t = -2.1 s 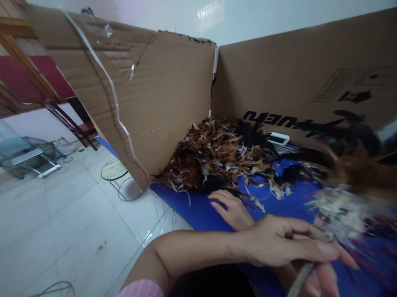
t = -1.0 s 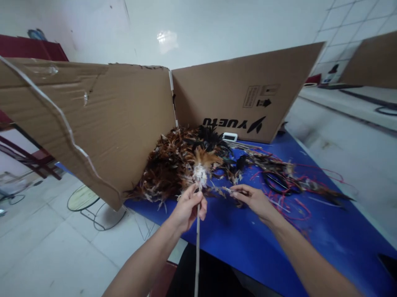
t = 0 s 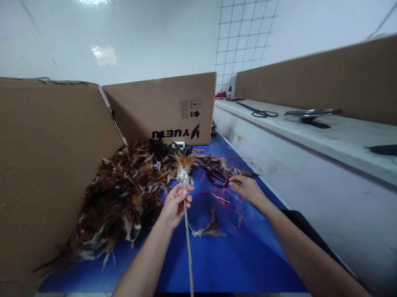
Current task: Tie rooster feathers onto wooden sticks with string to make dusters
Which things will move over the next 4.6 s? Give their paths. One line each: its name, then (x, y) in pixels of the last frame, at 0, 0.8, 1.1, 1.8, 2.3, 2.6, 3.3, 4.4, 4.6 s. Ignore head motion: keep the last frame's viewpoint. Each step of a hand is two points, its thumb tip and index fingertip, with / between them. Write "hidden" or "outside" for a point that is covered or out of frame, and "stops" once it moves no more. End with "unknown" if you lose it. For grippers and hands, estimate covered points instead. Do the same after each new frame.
red string: (228, 186) (236, 163) (255, 144) (226, 191) (226, 179) (233, 171) (238, 177) (231, 188) (231, 185)
left hand: (189, 191)/(186, 187) (186, 193)/(183, 189) (187, 195)/(183, 191) (186, 192)/(187, 195) stops
right hand: (230, 183)/(228, 182) (243, 153)/(247, 157) (268, 129)/(272, 134) (230, 173)/(227, 172) (234, 160)/(233, 162) (245, 150)/(247, 151) (255, 171)/(254, 171) (250, 153)/(246, 157) (254, 147)/(247, 153)

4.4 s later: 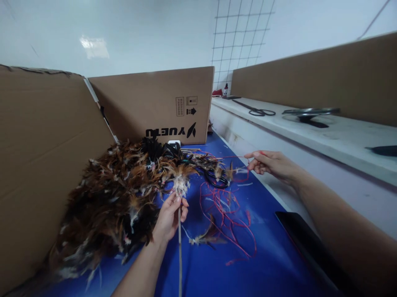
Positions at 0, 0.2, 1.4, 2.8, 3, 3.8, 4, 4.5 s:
wooden stick with feather head: (181, 195) (181, 195) (179, 197) (182, 206) (186, 214) (175, 203) (166, 193) (163, 191)
red string: (233, 194) (233, 192) (222, 212) stops
brown and black feather tuft: hidden hidden hidden hidden hidden hidden (187, 201) (180, 188)
left hand: (182, 197)/(182, 199) (182, 197)/(182, 199) (180, 197)/(181, 199) (180, 208)/(186, 208) (182, 213)/(186, 213) (174, 203)/(178, 201) (166, 194)/(170, 195) (161, 189)/(169, 190)
right hand: (251, 154)/(246, 158) (255, 147)/(247, 154) (217, 194)/(214, 185) unknown

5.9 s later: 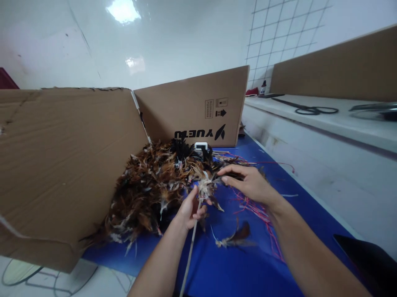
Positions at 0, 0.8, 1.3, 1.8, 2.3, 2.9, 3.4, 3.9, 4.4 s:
wooden stick with feather head: (202, 196) (210, 206) (211, 203) (208, 200) (205, 200) (210, 203) (211, 205) (214, 209) (214, 209)
small dark feather tuft: (234, 239) (234, 239) (234, 239) (234, 239) (228, 241) (232, 219) (230, 208) (224, 201) (221, 202)
brown and black feather tuft: (217, 180) (217, 199) (217, 196) (220, 183) hidden hidden hidden hidden hidden
left hand: (197, 186)/(209, 197) (209, 193)/(216, 200) (218, 200)/(217, 204) (210, 195)/(211, 200) (207, 193)/(208, 197) (211, 194)/(212, 200) (214, 197)/(216, 202) (217, 201)/(221, 203) (217, 202)/(222, 207)
right hand: (224, 177)/(218, 175) (218, 193)/(212, 194) (217, 191)/(211, 192) (229, 177)/(222, 176) (233, 239)/(228, 235) (232, 220)/(238, 221) (232, 210)/(227, 209) (225, 201)/(222, 208) (221, 199)/(223, 206)

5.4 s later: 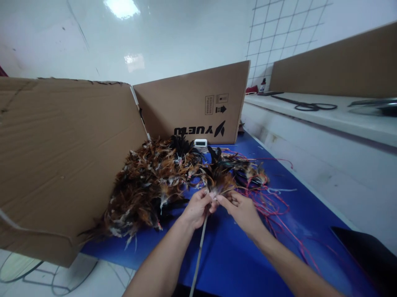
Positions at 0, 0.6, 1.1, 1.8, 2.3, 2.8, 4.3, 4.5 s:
left hand: (216, 193)/(214, 198) (220, 195)/(219, 200) (221, 197)/(218, 201) (220, 195)/(216, 200) (213, 192)/(212, 196) (210, 190)/(208, 193) (219, 193)/(217, 199) (220, 193)/(217, 199)
right hand: (218, 197)/(219, 201) (217, 196)/(223, 200) (219, 196)/(222, 201) (221, 198)/(221, 196) (222, 203)/(220, 202) (229, 204)/(227, 200) (218, 195)/(221, 200) (219, 196)/(221, 200)

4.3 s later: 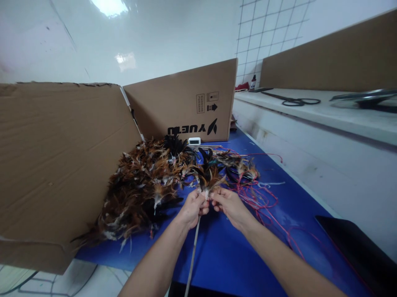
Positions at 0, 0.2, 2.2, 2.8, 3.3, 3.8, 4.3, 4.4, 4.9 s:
wooden stick with feather head: (205, 196) (205, 195) (206, 195) (207, 194) (213, 192) (216, 193) (215, 194) (214, 194) (210, 195)
left hand: (210, 191)/(208, 197) (210, 191)/(209, 197) (207, 192)/(210, 199) (209, 194)/(213, 195) (213, 193)/(215, 188) (216, 188)/(215, 187) (219, 188)/(224, 197) (222, 190)/(224, 197) (221, 194)/(220, 200)
right hand: (210, 193)/(213, 197) (210, 194)/(213, 197) (210, 195)/(212, 203) (210, 197)/(215, 204) (216, 192)/(219, 203) (222, 192)/(221, 201) (219, 192)/(219, 201) (218, 192)/(219, 201) (217, 195)/(215, 201)

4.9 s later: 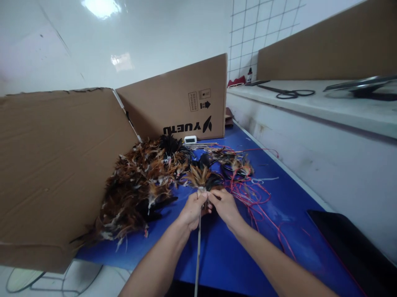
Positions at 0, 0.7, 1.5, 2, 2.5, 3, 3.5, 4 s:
wooden stick with feather head: (201, 194) (192, 191) (187, 191) (191, 197) (194, 203) (192, 192) (195, 193) (196, 193)
small brown feather tuft with white base: hidden hidden hidden (147, 201) (154, 196) (197, 186) (201, 188) (201, 187)
left hand: (210, 192)/(211, 198) (200, 189)/(196, 193) (194, 187)/(190, 191) unknown
right hand: (208, 193)/(207, 200) (215, 187)/(212, 188) (199, 194)/(195, 193) (149, 206)/(148, 209) (151, 195)/(153, 194) (195, 182)/(195, 181) (200, 188)/(199, 190) (201, 189)/(199, 189)

